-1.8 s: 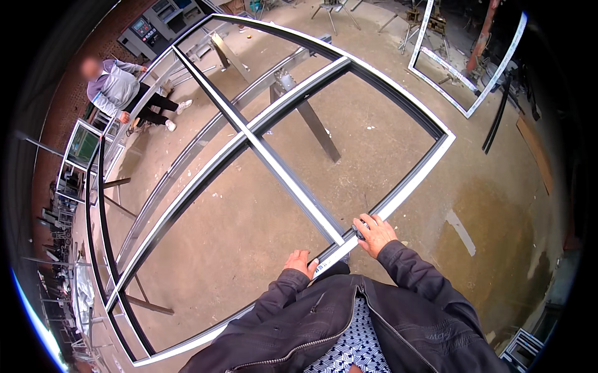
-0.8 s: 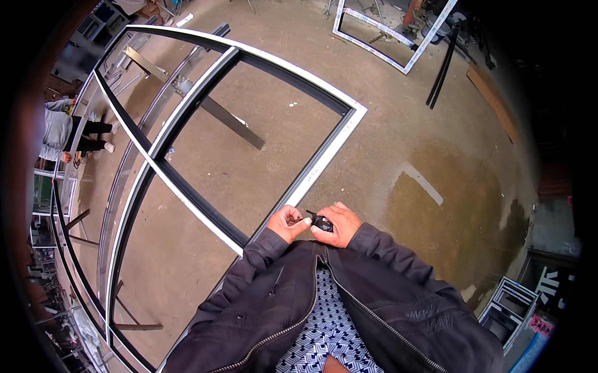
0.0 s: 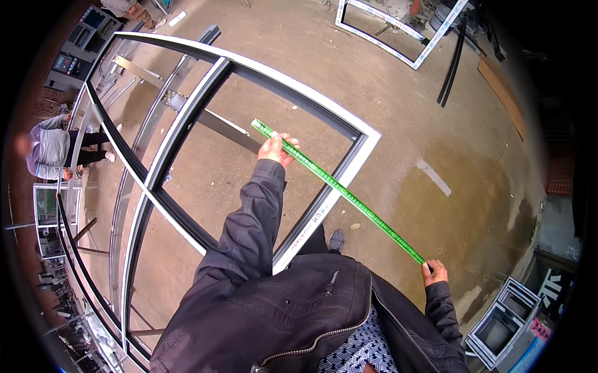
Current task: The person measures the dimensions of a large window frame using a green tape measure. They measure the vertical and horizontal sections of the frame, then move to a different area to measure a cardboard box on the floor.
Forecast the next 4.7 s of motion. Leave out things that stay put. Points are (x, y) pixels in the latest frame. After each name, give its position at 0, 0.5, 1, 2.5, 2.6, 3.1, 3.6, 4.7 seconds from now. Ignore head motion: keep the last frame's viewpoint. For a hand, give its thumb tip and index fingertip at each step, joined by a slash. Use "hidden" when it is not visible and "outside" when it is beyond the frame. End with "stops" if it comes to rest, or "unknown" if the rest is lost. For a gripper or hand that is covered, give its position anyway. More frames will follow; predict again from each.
green tape measure: (342, 190) (321, 120) (312, 105) (326, 114) stops
left hand: (274, 132)/(285, 135) (317, 114)/(324, 120) (310, 101)/(317, 105) (300, 97)/(302, 100) (300, 97)/(302, 100) (299, 97)/(302, 100) (299, 97)/(303, 100) (314, 106)/(317, 108)
right hand: (424, 264)/(426, 265) (399, 185)/(402, 188) (396, 161)/(401, 164) (391, 161)/(394, 163) stops

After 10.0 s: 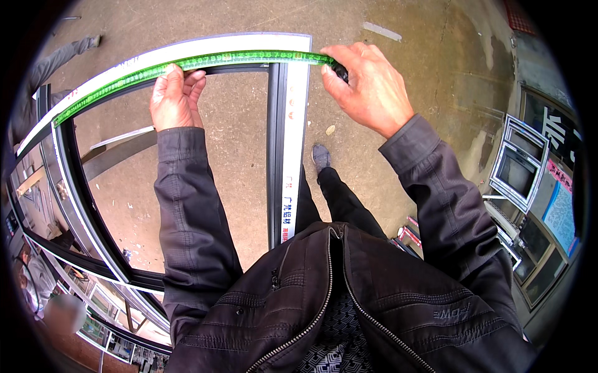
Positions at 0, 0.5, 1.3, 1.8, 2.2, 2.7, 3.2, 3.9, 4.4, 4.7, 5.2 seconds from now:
green tape measure: (202, 62) (194, 61) (166, 70) (182, 66) (192, 62) (194, 62) stops
left hand: (173, 67)/(182, 65) (177, 67)/(182, 65) (176, 65)/(186, 68) (166, 70)/(174, 69) (165, 70)/(171, 67) stops
right hand: (331, 71)/(331, 57) (318, 67)/(324, 55) (338, 65)/(342, 58) (333, 64)/(337, 61) stops

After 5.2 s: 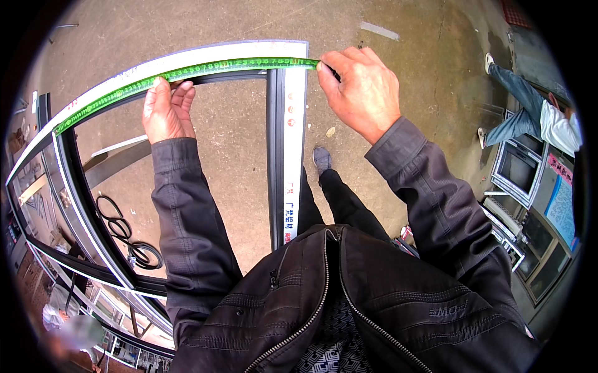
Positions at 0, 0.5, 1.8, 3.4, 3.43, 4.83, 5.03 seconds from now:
green tape measure: (194, 70) (195, 70) (173, 74) (205, 225) (205, 225) (227, 252) (228, 252)
left hand: (161, 80)/(167, 76) (162, 80)/(167, 76) (166, 155)/(173, 151) (194, 253)/(177, 255) (194, 253)/(177, 255) (183, 255)/(171, 256) (183, 255)/(171, 255)

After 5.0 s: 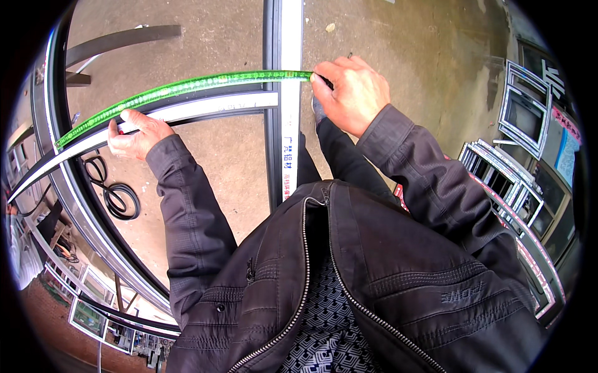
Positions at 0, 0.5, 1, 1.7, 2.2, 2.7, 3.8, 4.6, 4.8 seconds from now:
green tape measure: (187, 86) (189, 86) (189, 86) (188, 88) (187, 88) (178, 89) (177, 119) (190, 117) (191, 115)
left hand: (126, 109)/(114, 123) (126, 110)/(114, 124) (126, 110)/(114, 124) (126, 110)/(113, 124) (126, 110)/(113, 124) (130, 112)/(115, 126) (131, 130)/(142, 125) (166, 134)/(182, 118) (265, 137)/(243, 122)
right hand: (319, 81)/(321, 78) (319, 81)/(321, 77) (319, 82)/(320, 79) (318, 82)/(321, 78) (319, 81)/(321, 79) (321, 84)/(324, 79) (321, 105)/(323, 99) (318, 110)/(321, 106) (318, 110)/(321, 107)

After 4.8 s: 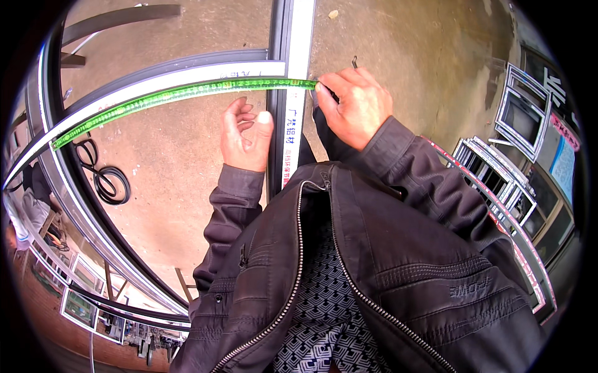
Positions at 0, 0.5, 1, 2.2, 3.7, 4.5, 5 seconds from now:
green tape measure: (189, 90) (192, 90) (193, 90) (187, 92) (195, 66) (181, 220) (230, 247)
left hand: (266, 116)/(242, 101) (308, 121)/(267, 102) (304, 119)/(272, 108) (304, 117)/(272, 108) (285, 180)/(262, 185) (286, 258)/(270, 255) (280, 274)/(266, 273)
right hand: (323, 91)/(326, 88) (324, 92)/(324, 87) (323, 92)/(324, 87) (321, 93)/(324, 90) (379, 78)/(377, 69) (315, 211)/(317, 202) (334, 245)/(336, 237)

